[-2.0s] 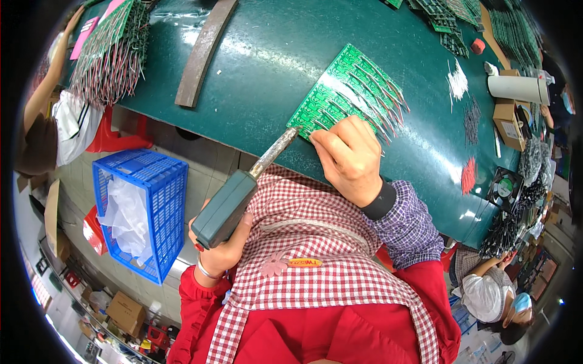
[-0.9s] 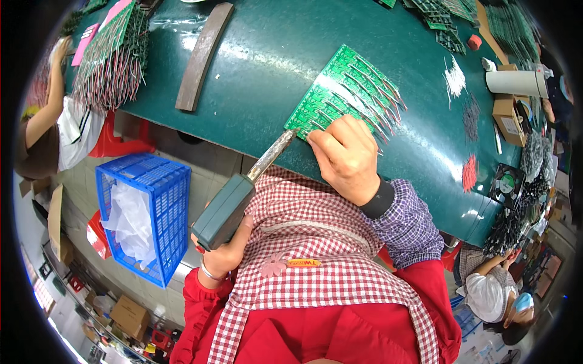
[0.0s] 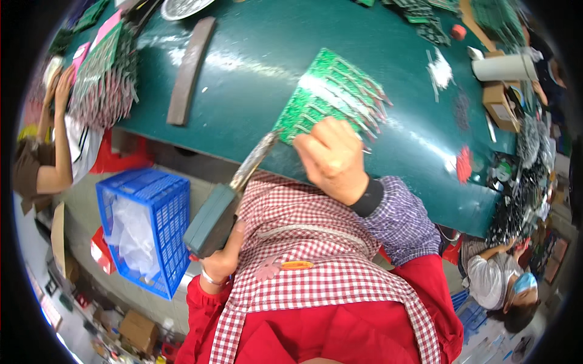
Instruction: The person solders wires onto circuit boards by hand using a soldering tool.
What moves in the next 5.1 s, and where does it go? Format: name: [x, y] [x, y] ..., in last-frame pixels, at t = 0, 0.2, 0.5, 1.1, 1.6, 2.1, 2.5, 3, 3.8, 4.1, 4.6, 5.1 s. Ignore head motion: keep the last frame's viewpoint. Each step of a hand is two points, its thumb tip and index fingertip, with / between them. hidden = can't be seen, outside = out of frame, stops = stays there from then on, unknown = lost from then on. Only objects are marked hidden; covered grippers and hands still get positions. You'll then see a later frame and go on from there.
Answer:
dark green soldering gun: [217, 215] [188, 207] [174, 170] [197, 159] [221, 143] [235, 137] [212, 124] [147, 52] [204, 53] [230, 63] [220, 83] [201, 89]
left hand: [234, 228]/[224, 213] [213, 219]/[206, 202] [212, 212]/[205, 192] [224, 178]/[223, 181] [242, 160]/[231, 148] [252, 158]/[235, 149] [233, 145]/[219, 135] [161, 70]/[149, 69] [224, 86]/[214, 82] [247, 96]/[231, 79] [247, 113]/[218, 94] [232, 114]/[213, 89]
right hand: [302, 150]/[305, 148] [281, 159]/[289, 154] [276, 155]/[282, 148] [279, 154]/[281, 151] [285, 154]/[289, 149] [300, 160]/[298, 152] [308, 164]/[309, 159] [308, 177]/[316, 173] [328, 182]/[335, 177] [326, 180]/[336, 177] [325, 182]/[332, 177] [385, 156]/[393, 155]

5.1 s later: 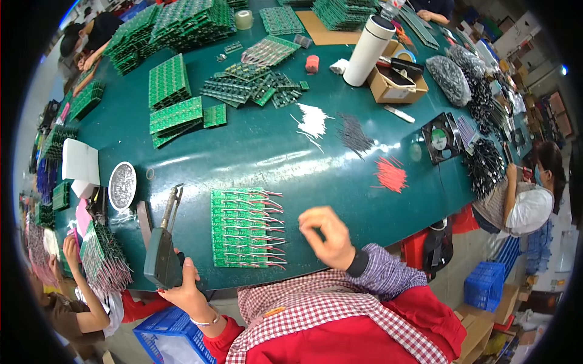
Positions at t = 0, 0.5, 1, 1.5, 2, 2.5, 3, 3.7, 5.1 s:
dark green soldering gun: [162, 253] [158, 255] [166, 263] [163, 261] [160, 259] [161, 258] [160, 260] [159, 265] [162, 268]
left hand: [187, 260]/[169, 249] [182, 261]/[169, 252] [193, 268]/[171, 257] [192, 266]/[171, 254] [186, 263]/[173, 254] [186, 264]/[174, 254] [186, 265]/[172, 255] [183, 270]/[171, 260] [186, 272]/[172, 261]
right hand: [306, 229]/[308, 226] [379, 188]/[381, 186] [395, 187]/[397, 176] [395, 185]/[396, 183] [393, 185]/[395, 185] [395, 183]/[397, 180] [386, 182]/[384, 178] [383, 183]/[380, 182] [384, 182]/[384, 182]

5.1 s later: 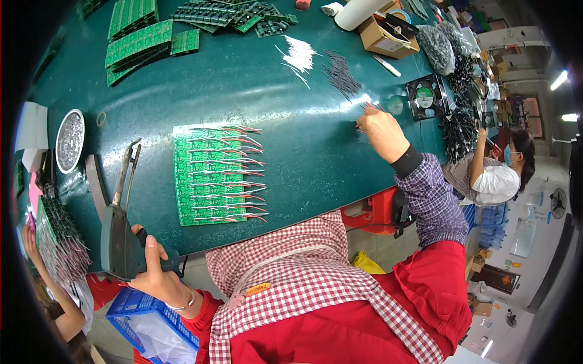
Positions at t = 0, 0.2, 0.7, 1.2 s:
dark green soldering gun: [118, 237] [119, 232] [128, 225] [134, 219]
left hand: [147, 237]/[129, 226] [148, 233]/[130, 222] [155, 227]/[132, 216] [161, 227]/[140, 215]

